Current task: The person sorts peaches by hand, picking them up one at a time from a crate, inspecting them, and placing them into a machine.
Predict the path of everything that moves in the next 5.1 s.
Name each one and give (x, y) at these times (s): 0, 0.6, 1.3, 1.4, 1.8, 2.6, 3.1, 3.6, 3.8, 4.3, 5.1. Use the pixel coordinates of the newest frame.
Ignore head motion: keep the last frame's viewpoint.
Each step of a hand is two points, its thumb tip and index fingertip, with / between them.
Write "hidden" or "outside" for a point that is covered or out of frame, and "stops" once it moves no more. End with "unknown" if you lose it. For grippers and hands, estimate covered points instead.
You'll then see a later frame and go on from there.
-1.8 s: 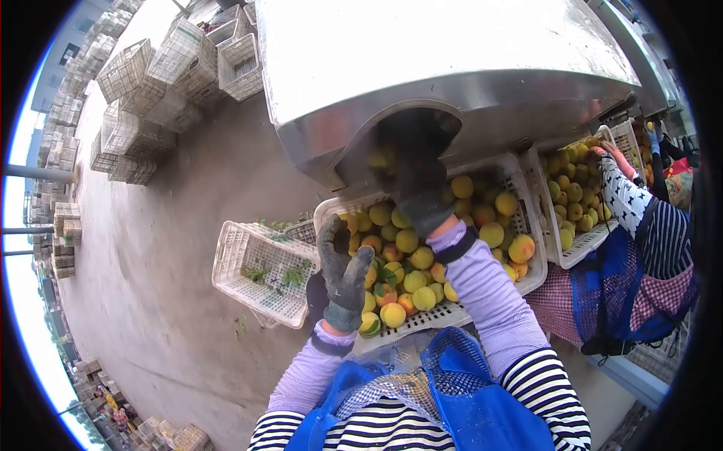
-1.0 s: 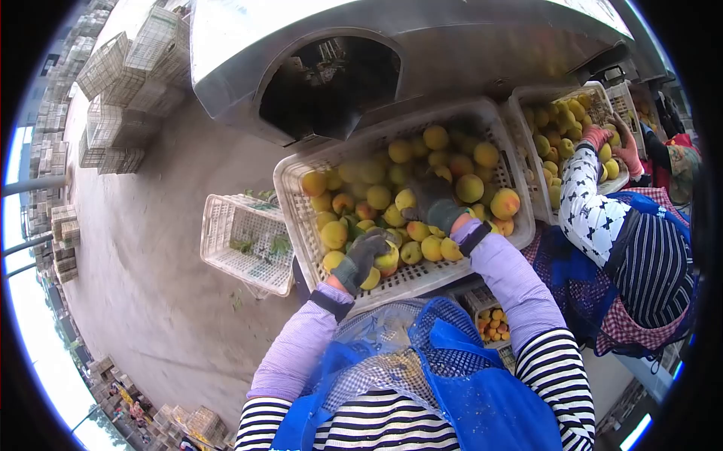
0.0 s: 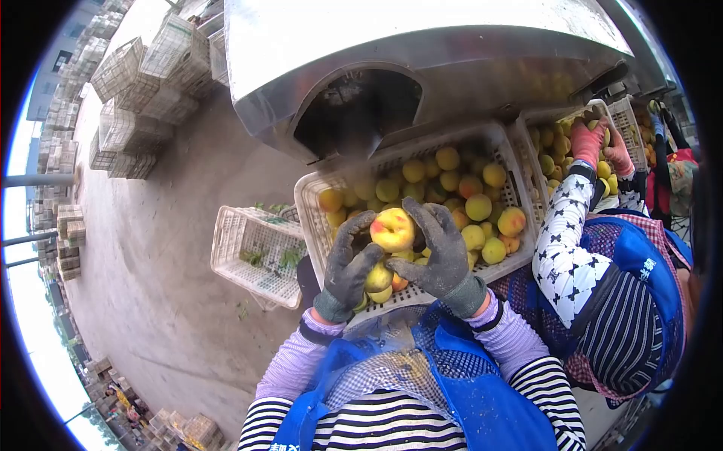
yellow peach with red spots: (392, 230) (341, 108) hidden hidden hidden hidden hidden hidden hidden hidden hidden
yellow creased peach: (377, 277) (330, 212) (369, 243) (370, 244) (368, 229) hidden hidden hidden hidden hidden hidden
yellow peach with pink blush: hidden hidden hidden hidden hidden hidden (410, 197) (396, 244) (393, 230) (343, 123) hidden
yellow-green peach: hidden hidden hidden hidden hidden hidden hidden (371, 269) (365, 263) (330, 207) (359, 160)
left hand: (377, 250)/(372, 214) (336, 210)/(318, 173) (351, 253)/(351, 220) (353, 255)/(357, 221) (343, 227)/(364, 214) (396, 204)/(384, 183) (395, 203)/(390, 195) (376, 244)/(378, 218) (370, 242)/(370, 220) (307, 206)/(322, 187) (339, 216)/(329, 196)
right hand: (392, 263)/(406, 204) (329, 136)/(347, 92) (374, 248)/(379, 219) (368, 259)/(384, 217) (356, 251)/(381, 204) (441, 174)/(453, 156) (407, 209)/(414, 179) (387, 276)/(395, 215) (379, 257)/(402, 204) (330, 133)/(342, 101) (350, 181)/(371, 139)

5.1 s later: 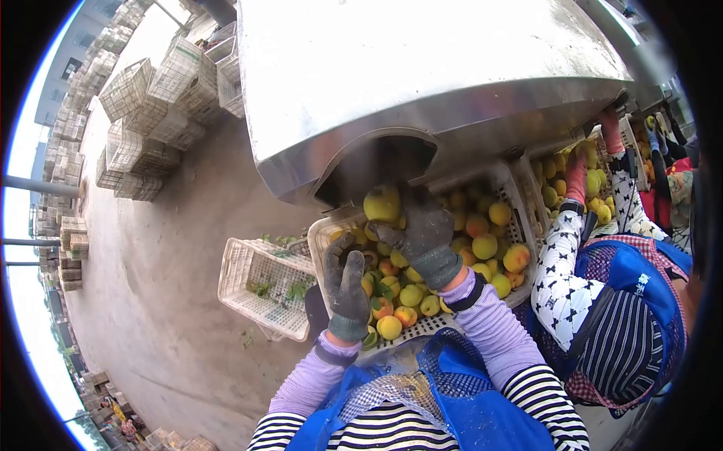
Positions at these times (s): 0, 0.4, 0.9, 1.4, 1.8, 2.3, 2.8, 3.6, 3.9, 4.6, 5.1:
golden yellow peach: hidden hidden (425, 212) (444, 257) (394, 213) hidden hidden hidden hidden hidden hidden
red and yellow peach: hidden hidden hidden (425, 290) (374, 268) (375, 243) (388, 217) hidden hidden hidden hidden
yellow peach: hidden hidden hidden hidden hidden hidden hidden (420, 229) (413, 257) (372, 188) hidden
yellow-green peach: hidden hidden hidden hidden hidden hidden hidden (392, 268) (396, 291) (364, 266) (379, 255)
left hand: (364, 258)/(353, 238) (381, 242)/(368, 228) (406, 231)/(384, 215) (431, 267)/(430, 248) (359, 242)/(372, 228) (353, 255)/(366, 220) (356, 239)/(363, 216) (392, 253)/(397, 249) (395, 260)/(402, 246) (352, 239)/(353, 216) (349, 233)/(369, 219)
right hand: (373, 224)/(394, 183) (418, 213)/(428, 193) (419, 221)/(431, 204) (433, 283)/(451, 233) (390, 238)/(412, 198) (383, 240)/(395, 191) (381, 236)/(400, 198) (416, 237)/(417, 222) (419, 258)/(419, 228) (367, 202)/(388, 171) (371, 279)/(383, 224)

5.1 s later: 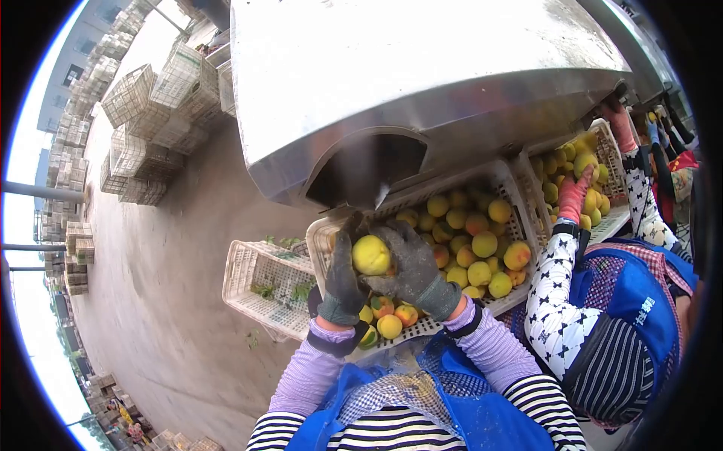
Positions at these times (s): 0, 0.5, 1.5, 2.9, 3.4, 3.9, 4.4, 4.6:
yellow-green peach: (372, 255) (398, 251) hidden hidden hidden hidden hidden hidden
golden yellow peach: hidden hidden (472, 246) (356, 209) hidden hidden hidden hidden
yellow peach with red patch: hidden hidden hidden (347, 288) (359, 266) (371, 260) (345, 157) hidden
left hand: (341, 234)/(362, 219) (378, 243)/(389, 227) (448, 273)/(442, 251) (330, 263)/(334, 244) (331, 262)/(339, 231) (341, 259)/(365, 242) (381, 281)/(376, 261) (401, 329)/(408, 317)
right hand: (364, 279)/(374, 224) (391, 272)/(413, 227) (478, 245)/(475, 232) (347, 224)/(367, 189) (350, 295)/(361, 238) (367, 295)/(393, 240) (362, 198)/(380, 170) (413, 255)/(416, 239)

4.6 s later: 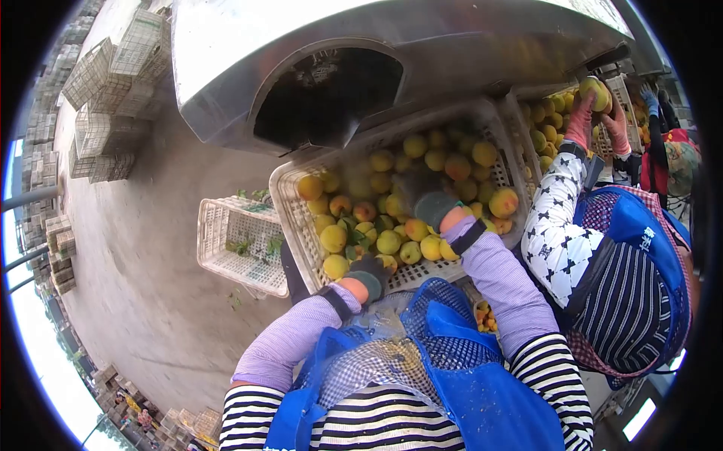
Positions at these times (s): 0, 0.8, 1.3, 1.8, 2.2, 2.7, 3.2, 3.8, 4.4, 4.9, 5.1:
orange and yellow peach: (385, 265) (369, 218) (326, 109) hidden hidden hidden hidden hidden hidden hidden hidden
yellow peach with orange blush: hidden hidden hidden hidden (426, 188) (432, 194) (389, 189) (318, 101) hidden hidden hidden
yellow peach with red side: hidden hidden hidden hidden hidden hidden (368, 229) (310, 193) (353, 193) (363, 180) (327, 119)
left hand: (383, 278)/(390, 264) (363, 229)/(359, 202) (335, 202)/(326, 180) (390, 211)/(382, 195) (377, 201)/(373, 199) (381, 204)/(376, 200) (360, 195)/(375, 178) (302, 187)/(309, 164) (319, 187)/(343, 163) (334, 179)/(353, 157) (307, 182)/(316, 163)
right hand: (393, 195)/(395, 177) (373, 237)/(378, 187) (331, 131)/(345, 93) (397, 203)/(390, 192) (427, 205)/(421, 172) (430, 217)/(425, 178) (393, 226)/(401, 156) (309, 118)/(330, 73) (357, 224)/(352, 166) (347, 208)/(376, 144) (321, 129)/(341, 94)

